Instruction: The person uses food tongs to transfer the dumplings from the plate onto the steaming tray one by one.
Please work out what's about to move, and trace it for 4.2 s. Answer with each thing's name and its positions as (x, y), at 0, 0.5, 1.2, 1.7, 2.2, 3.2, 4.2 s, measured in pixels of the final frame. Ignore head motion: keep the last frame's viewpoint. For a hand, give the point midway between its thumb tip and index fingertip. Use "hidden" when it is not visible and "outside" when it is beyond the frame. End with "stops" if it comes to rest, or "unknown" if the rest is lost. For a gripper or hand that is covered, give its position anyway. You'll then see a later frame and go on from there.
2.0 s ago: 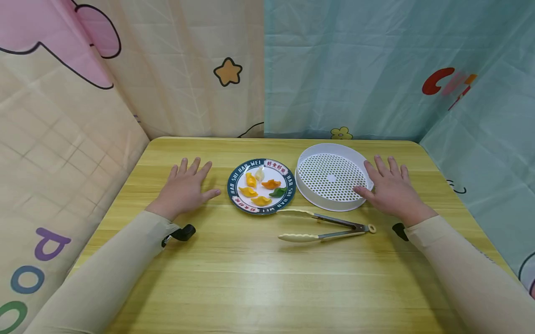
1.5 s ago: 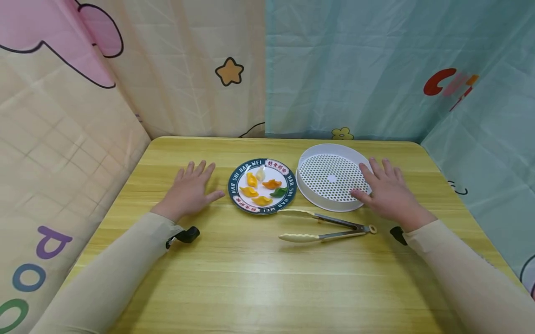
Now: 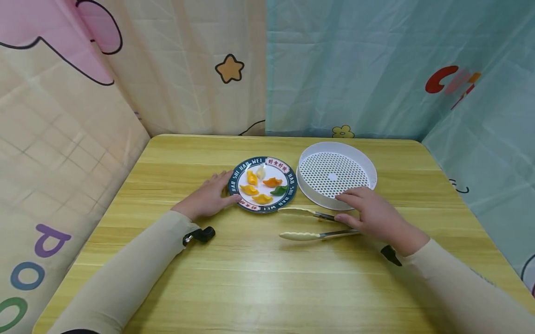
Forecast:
metal tongs with cream tips: (324, 225) (324, 225) (322, 225) (315, 209) (308, 203) (299, 200) (301, 198)
right hand: (336, 209) (332, 226) (338, 231) (326, 218) (319, 210) (314, 211) (314, 206)

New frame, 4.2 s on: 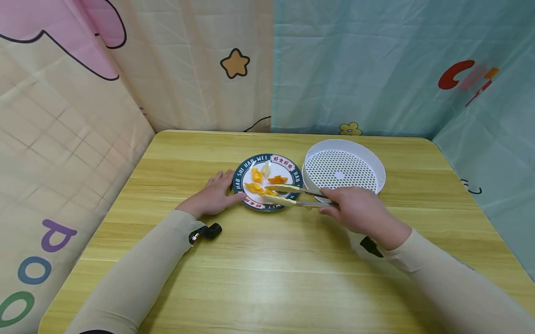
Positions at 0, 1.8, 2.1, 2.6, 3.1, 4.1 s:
metal tongs with cream tips: (306, 198) (348, 173) (348, 173) (347, 168) (327, 185) (317, 190)
yellow dumpling: (269, 193) (320, 160) stops
right hand: (320, 206) (361, 185) (362, 185) (362, 184) (343, 190) (335, 200)

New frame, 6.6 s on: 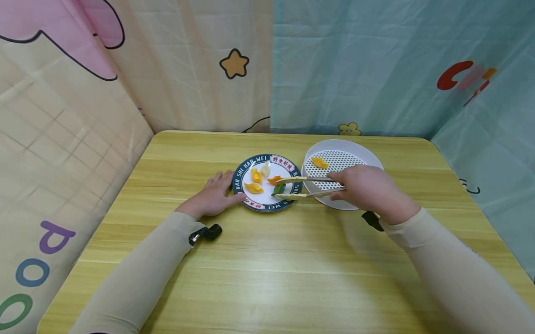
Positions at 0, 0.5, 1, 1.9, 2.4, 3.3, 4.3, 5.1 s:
metal tongs with cream tips: (311, 186) (307, 188) (305, 190) (343, 161) (358, 162) (355, 167) (354, 167) (355, 158)
green dumpling: (278, 189) (275, 191) (275, 191) (311, 148) (335, 150) (332, 155) stops
right hand: (328, 191) (322, 193) (321, 194) (358, 170) (374, 173) (370, 180) (371, 177) (370, 174)

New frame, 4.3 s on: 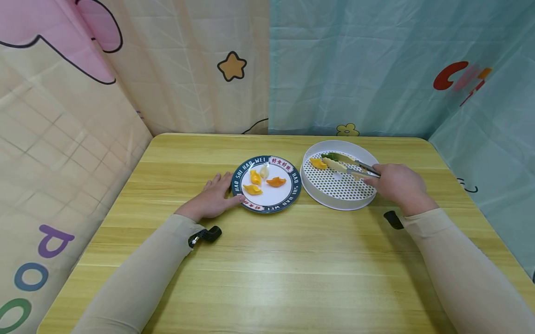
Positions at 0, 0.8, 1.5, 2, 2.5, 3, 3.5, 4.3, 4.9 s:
metal tongs with cream tips: (352, 167) (353, 158) (312, 183) (309, 185) (308, 185) (308, 185) (308, 185) (306, 186) (310, 183)
right hand: (369, 177) (368, 174) (328, 189) (325, 194) (326, 194) (325, 193) (325, 193) (323, 193) (327, 188)

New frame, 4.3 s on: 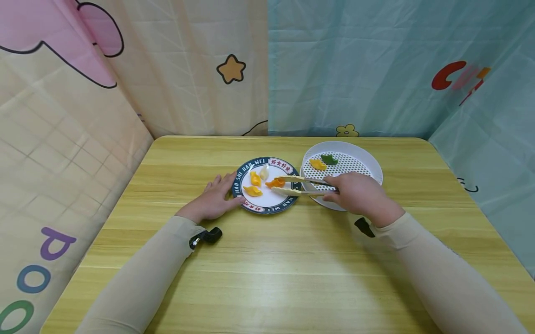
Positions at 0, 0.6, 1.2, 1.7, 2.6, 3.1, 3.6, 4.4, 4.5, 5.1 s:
metal tongs with cream tips: (306, 186) (309, 183) (345, 173) (346, 180) (346, 181) (341, 173) (309, 184) (284, 195) stops
orange dumpling: (276, 183) (276, 177) (315, 160) (316, 170) stops
right hand: (323, 193) (326, 189) (364, 181) (364, 187) (362, 186) (357, 182) (325, 196) (300, 200) stops

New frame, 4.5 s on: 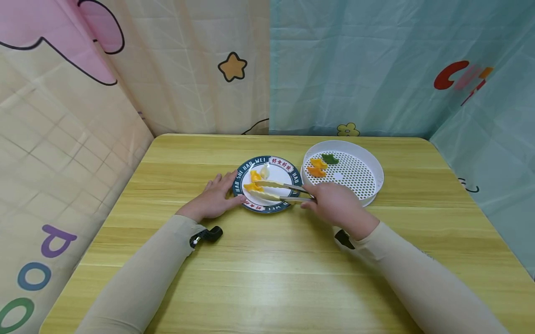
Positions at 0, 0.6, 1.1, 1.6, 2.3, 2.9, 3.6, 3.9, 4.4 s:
metal tongs with cream tips: (284, 193) (285, 194) (285, 195) (285, 195) (283, 196) (287, 194) (307, 174) (345, 162) (372, 167)
yellow dumpling: (253, 188) (253, 189) (252, 189) (252, 190) (250, 191) (254, 189) (280, 163) (318, 148) (346, 152)
right hand: (301, 200) (301, 201) (301, 206) (301, 205) (298, 204) (301, 200) (331, 186) (364, 178) (389, 184)

